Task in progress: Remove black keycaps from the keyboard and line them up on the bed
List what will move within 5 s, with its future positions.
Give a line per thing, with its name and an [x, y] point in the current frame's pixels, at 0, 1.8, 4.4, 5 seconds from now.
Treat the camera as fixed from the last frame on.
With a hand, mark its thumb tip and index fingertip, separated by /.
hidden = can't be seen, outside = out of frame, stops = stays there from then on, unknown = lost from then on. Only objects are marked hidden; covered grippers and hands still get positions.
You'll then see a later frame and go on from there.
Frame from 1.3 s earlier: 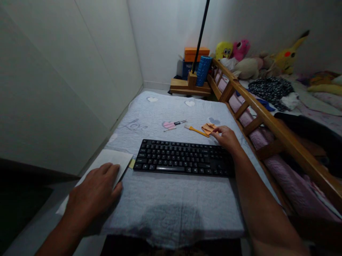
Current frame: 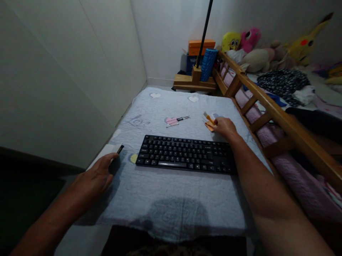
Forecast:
black smartphone: [116, 155] hidden [97, 165] [97, 165]
white paper towel: [104, 158] hidden [93, 153] [94, 153]
small yellow brush: [210, 119] [211, 122] [215, 126] [215, 126]
black wire keycap puller: [180, 119] [180, 119] [184, 120] [194, 120]
right hand: [214, 127]/[213, 126] [214, 124]/[212, 122] [186, 123]/[185, 123] [194, 123]/[193, 118]

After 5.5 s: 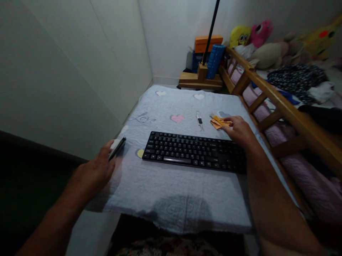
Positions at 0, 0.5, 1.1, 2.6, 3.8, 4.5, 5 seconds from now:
black smartphone: [120, 157] [133, 157] [134, 156] hidden hidden hidden hidden
white paper towel: [108, 153] [112, 159] [110, 158] [117, 176] [107, 167] stops
right hand: [222, 126]/[222, 122] [241, 129]/[240, 126] [244, 134]/[243, 134] [232, 129]/[230, 128] [215, 123]/[216, 123] [201, 121]/[202, 120] [203, 123]/[201, 123]

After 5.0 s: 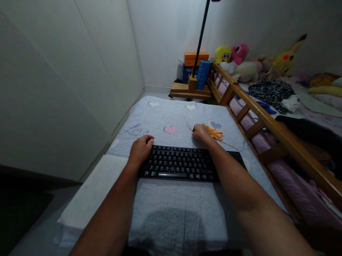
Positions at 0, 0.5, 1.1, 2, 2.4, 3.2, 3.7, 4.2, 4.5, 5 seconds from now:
small yellow brush: [213, 133] [213, 133] [213, 133] [213, 133] [213, 133] [213, 133] [213, 133] [207, 128] [198, 124] [195, 134]
black wire keycap puller: [193, 129] [205, 129] [227, 131] [261, 149] [255, 150] [232, 140] [226, 129] [213, 129] [205, 127] [201, 128]
small orange cloth: [215, 134] [215, 134] [215, 134] [215, 134] [215, 134] [215, 134] [215, 134] [210, 133] [201, 132] [198, 132]
right hand: [195, 134]/[194, 133] [207, 133]/[204, 131] [220, 133]/[220, 133] [249, 146]/[253, 146] [246, 146]/[248, 147] [230, 145]/[228, 145] [221, 132]/[222, 133] [208, 136]/[209, 137] [199, 132]/[200, 132] [198, 134]/[198, 135]

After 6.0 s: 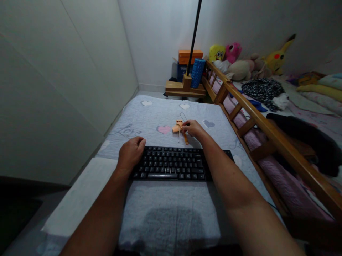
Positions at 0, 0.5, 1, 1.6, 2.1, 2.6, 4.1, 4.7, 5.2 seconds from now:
black wire keycap puller: [186, 124] [180, 127] [186, 127] [224, 130] [240, 149] [237, 153] [232, 155] stops
small orange cloth: [178, 127] [176, 129] [167, 131] stops
thin cotton swab: hidden hidden [182, 136] [174, 137] stops
left hand: [145, 140]/[145, 142] [145, 140]/[146, 143] [145, 140]/[146, 142] [147, 140]/[147, 140] [164, 146]/[163, 142] [209, 172]/[208, 151] [215, 184]/[213, 149] [213, 182]/[213, 149] [213, 182]/[213, 149]
right hand: [183, 129]/[182, 128] [178, 132]/[177, 131] [188, 133]/[186, 133] [226, 118]/[217, 129] [231, 147]/[231, 147] [228, 155]/[226, 153] [227, 156]/[226, 157] [226, 154]/[226, 157] [228, 152]/[227, 155]

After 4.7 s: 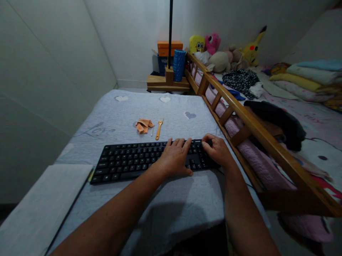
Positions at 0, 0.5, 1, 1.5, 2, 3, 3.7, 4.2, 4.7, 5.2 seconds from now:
black wire keycap puller: [208, 143] [211, 141] [211, 141] [210, 141] [207, 143] [208, 142] [211, 140] [205, 142] [203, 143] [215, 136]
black keycap: hidden hidden hidden hidden hidden hidden hidden [195, 144] [191, 146] [192, 131]
left hand: [192, 173]/[192, 139] [193, 173]/[192, 140] [192, 173]/[192, 140] [192, 173]/[191, 140] [192, 172]/[191, 140] [193, 172]/[191, 141] [192, 174]/[192, 142] [192, 151]/[191, 142] [192, 150]/[191, 148] [191, 133]/[190, 131]
right hand: [204, 143]/[204, 146] [206, 141]/[205, 144] [206, 140]/[206, 144] [206, 141]/[205, 144] [203, 141]/[202, 145] [202, 144]/[202, 144] [203, 142]/[205, 141] [198, 144]/[198, 143] [196, 145]/[196, 144] [207, 136]/[208, 135]

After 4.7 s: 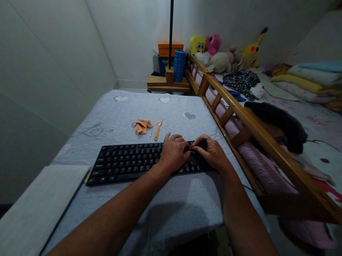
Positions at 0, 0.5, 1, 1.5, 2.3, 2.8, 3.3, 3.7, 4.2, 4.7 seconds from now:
black wire keycap puller: [202, 144] [214, 138] [216, 137] [216, 137] [208, 146] [206, 147] [208, 147] [207, 148] [205, 148] [209, 147]
black keycap: [190, 147] [191, 132] [193, 127] stops
left hand: [190, 152]/[190, 149] [190, 134]/[189, 132] [191, 129]/[191, 126] [192, 128]/[191, 125] [192, 153]/[187, 137] [190, 176]/[186, 141] stops
right hand: [195, 147]/[195, 146] [206, 137]/[207, 137] [208, 136]/[209, 136] [207, 136]/[209, 136] [201, 149]/[201, 148] [199, 151]/[200, 149] [202, 149]/[201, 150] [202, 150]/[201, 152] [201, 149]/[200, 152] [205, 147]/[204, 151]

